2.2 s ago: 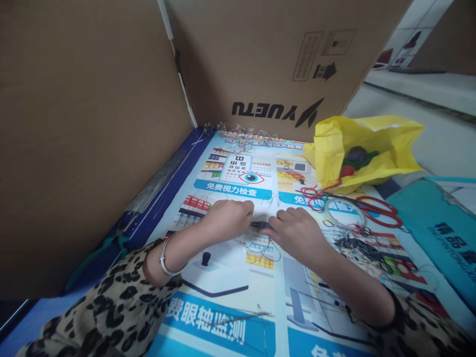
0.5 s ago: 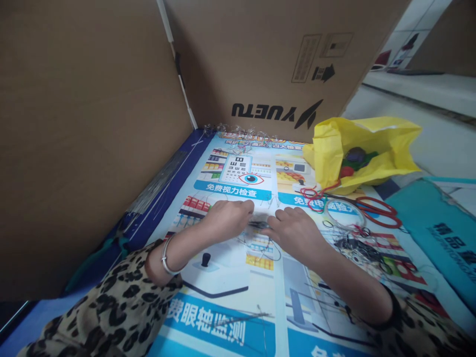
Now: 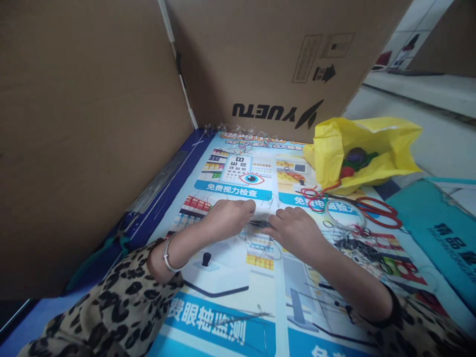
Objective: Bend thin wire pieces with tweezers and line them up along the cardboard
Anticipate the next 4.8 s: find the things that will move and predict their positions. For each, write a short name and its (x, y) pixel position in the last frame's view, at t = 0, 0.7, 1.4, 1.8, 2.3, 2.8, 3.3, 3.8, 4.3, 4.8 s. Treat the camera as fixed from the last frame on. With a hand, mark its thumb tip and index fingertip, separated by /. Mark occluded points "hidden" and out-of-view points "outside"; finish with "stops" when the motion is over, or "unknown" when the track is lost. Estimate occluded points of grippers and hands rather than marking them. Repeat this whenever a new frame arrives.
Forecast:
small dark metal tweezers: (262, 225) (261, 224) (262, 223) (281, 222) (281, 234) (279, 233) (280, 233) (283, 241) stops
left hand: (249, 213)/(247, 215) (245, 218)/(247, 219) (245, 218)/(247, 218) (249, 216)/(247, 217) (251, 220)/(250, 221) (254, 228)/(265, 227) (256, 228)/(266, 226) (255, 226)/(258, 229) stops
right hand: (265, 229)/(275, 226) (264, 228)/(275, 227) (265, 228)/(275, 227) (282, 226)/(294, 225) (282, 239)/(295, 236) (282, 238)/(293, 234) (283, 235)/(295, 234) (289, 239)/(304, 248) (286, 239)/(303, 246) (290, 239)/(308, 248)

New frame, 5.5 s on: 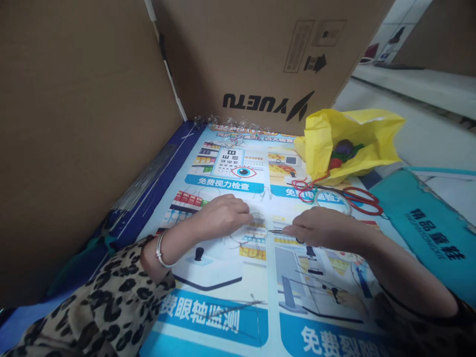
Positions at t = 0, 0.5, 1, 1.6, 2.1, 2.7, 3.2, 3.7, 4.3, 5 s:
small dark metal tweezers: (280, 232) (277, 235) (274, 234) (272, 234) (272, 233) (272, 230) (273, 214) (259, 218) stops
thin looped wire piece: (248, 231) (248, 231) (246, 231) (245, 230) (245, 229) (244, 225) (243, 225) (240, 226) stops
left hand: (246, 221)/(249, 222) (246, 220)/(249, 222) (246, 222)/(257, 221) (246, 219)/(244, 219) (244, 218)/(243, 218) (244, 208)/(243, 213) (243, 210)/(238, 215) (243, 211)/(239, 217) (243, 210)/(244, 214) (242, 216)/(247, 217)
right hand: (282, 229)/(299, 239) (279, 231)/(294, 239) (277, 231)/(294, 241) (274, 232)/(292, 241) (275, 230)/(291, 239) (275, 227)/(288, 235) (275, 215)/(290, 222) (260, 218)/(275, 221) stops

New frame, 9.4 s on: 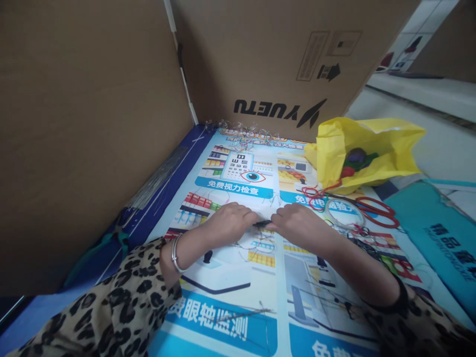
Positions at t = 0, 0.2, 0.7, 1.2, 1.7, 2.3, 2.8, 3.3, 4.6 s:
left hand: (249, 223)/(257, 220) (249, 222)/(256, 221) (248, 222)/(256, 221) (251, 222)/(253, 223) (250, 218)/(252, 221) (252, 220)/(254, 224) (255, 224)/(258, 225) (253, 225)/(257, 226) (245, 218)/(245, 222)

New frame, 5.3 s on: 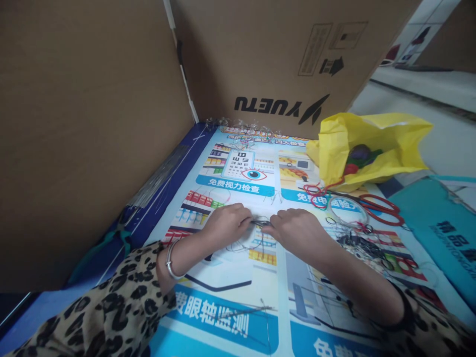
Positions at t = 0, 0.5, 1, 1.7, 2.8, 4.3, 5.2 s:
right hand: (264, 230)/(278, 229) (265, 231)/(277, 231) (270, 229)/(282, 226) (270, 228)/(282, 226) (270, 229)/(282, 226) (259, 225)/(271, 222) (258, 225)/(271, 222)

